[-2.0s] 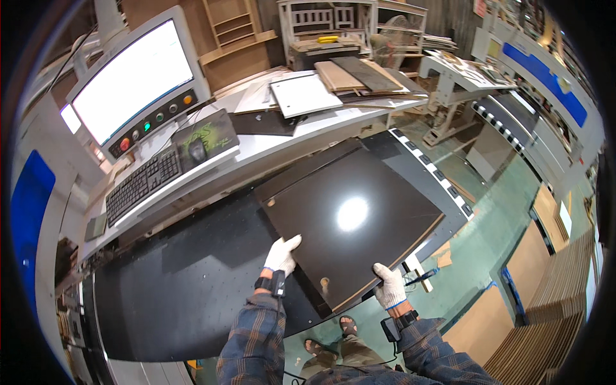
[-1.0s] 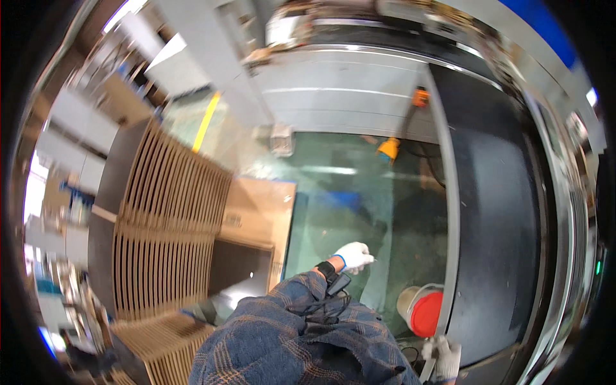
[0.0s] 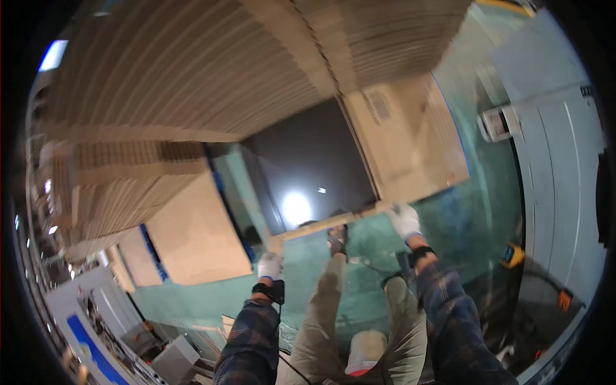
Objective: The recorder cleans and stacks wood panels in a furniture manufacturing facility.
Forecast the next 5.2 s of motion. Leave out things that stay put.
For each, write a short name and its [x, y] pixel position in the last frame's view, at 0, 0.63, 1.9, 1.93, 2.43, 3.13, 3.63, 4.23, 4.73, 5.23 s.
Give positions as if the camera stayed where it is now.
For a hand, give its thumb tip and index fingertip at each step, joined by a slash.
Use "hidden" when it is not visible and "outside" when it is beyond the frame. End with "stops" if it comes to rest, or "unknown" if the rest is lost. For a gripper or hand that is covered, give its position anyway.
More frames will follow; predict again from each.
dark brown panel with small white sticker: [308, 168] [285, 168] [494, 311] [507, 317] hidden hidden hidden hidden hidden [563, 342]
left hand: [259, 266]/[257, 267] [254, 237]/[244, 239] [318, 273]/[306, 253] [337, 268]/[322, 244] unknown
right hand: [366, 212]/[372, 207] [350, 204]/[360, 196] [471, 375]/[458, 375] outside outside [555, 349]/[553, 348] [560, 342]/[557, 341] [537, 352]/[536, 357] [543, 347]/[539, 355] [533, 366]/[527, 373]

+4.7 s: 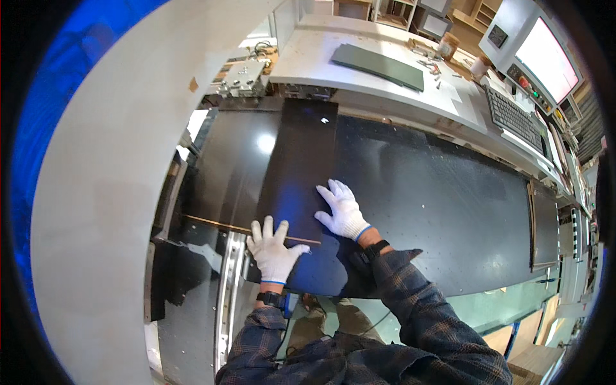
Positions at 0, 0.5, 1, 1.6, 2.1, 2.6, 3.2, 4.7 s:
dark brown panel with small white sticker: [268, 171] [265, 176] [269, 184] [268, 179] [261, 175] [294, 153] hidden hidden
blue air blow gun: hidden hidden hidden hidden hidden hidden [561, 286] [566, 275]
left hand: [306, 250]/[283, 223] [312, 254]/[288, 229] [311, 245]/[290, 221] [315, 244]/[296, 222] [311, 250]/[293, 227] [304, 247]/[281, 226] [489, 278]/[490, 268] [516, 239]/[509, 239]
right hand: [319, 215]/[323, 187] [327, 144]/[335, 128] [330, 137]/[331, 125] [340, 138]/[338, 130] [330, 148]/[332, 136] [336, 233]/[335, 229] [479, 342]/[474, 342] [552, 271]/[550, 270]

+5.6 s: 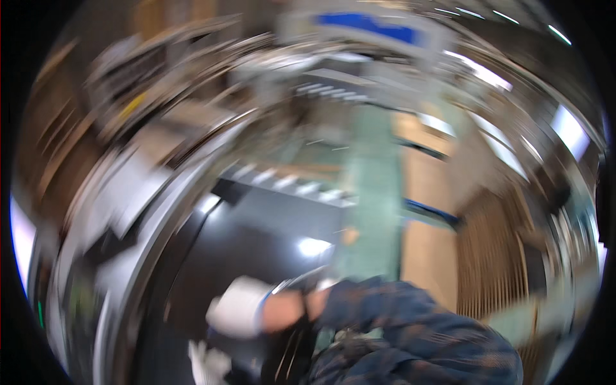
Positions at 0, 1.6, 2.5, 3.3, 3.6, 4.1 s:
dark brown panel with drilled holes: [245, 284] [245, 284] [246, 288] [244, 292] [224, 289] [220, 280]
blue air blow gun: hidden hidden [345, 300] [350, 288] stops
left hand: [196, 335]/[211, 331] [163, 303]/[150, 299] [164, 304]/[155, 301] [213, 337]/[209, 344] [196, 355]/[184, 356] [151, 344]/[145, 336]
right hand: [233, 322]/[238, 316] [329, 358]/[311, 343] [355, 303]/[343, 301] [260, 234]/[270, 228] [272, 214]/[269, 205] [256, 190]/[247, 184]

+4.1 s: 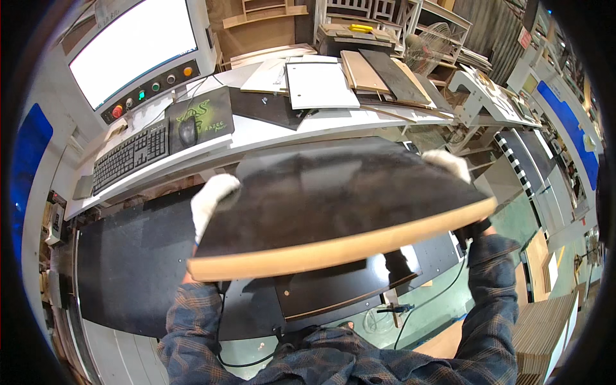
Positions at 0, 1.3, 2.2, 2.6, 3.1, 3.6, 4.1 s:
dark brown panel with drilled holes: [337, 204] [347, 236] [338, 237] [351, 214] hidden hidden hidden
left hand: [227, 189]/[231, 180] [286, 321]/[268, 299] [289, 312]/[272, 309] [316, 319]/[312, 314] [405, 295]/[402, 291] [476, 258]/[475, 256] [509, 236]/[506, 236]
right hand: [429, 172]/[426, 161] [411, 284]/[417, 258] [415, 274]/[419, 267] [438, 317]/[438, 315] [481, 329]/[480, 327] [532, 283]/[529, 283] [540, 260]/[538, 260]

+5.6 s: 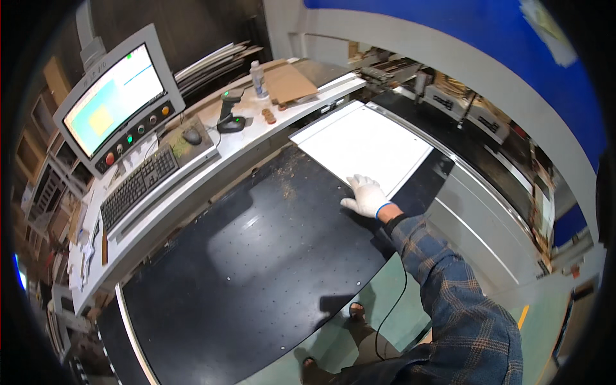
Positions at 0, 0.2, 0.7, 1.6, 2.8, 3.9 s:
white panel: [362, 146] [370, 150] [383, 213] [185, 337] hidden hidden
left hand: outside [315, 373]/[317, 372] [386, 289]/[385, 282] outside [324, 369]/[320, 369] [469, 356]/[465, 358]
right hand: [345, 202]/[351, 179] [357, 196]/[359, 175] [394, 264]/[391, 240] [235, 288]/[240, 284] outside outside

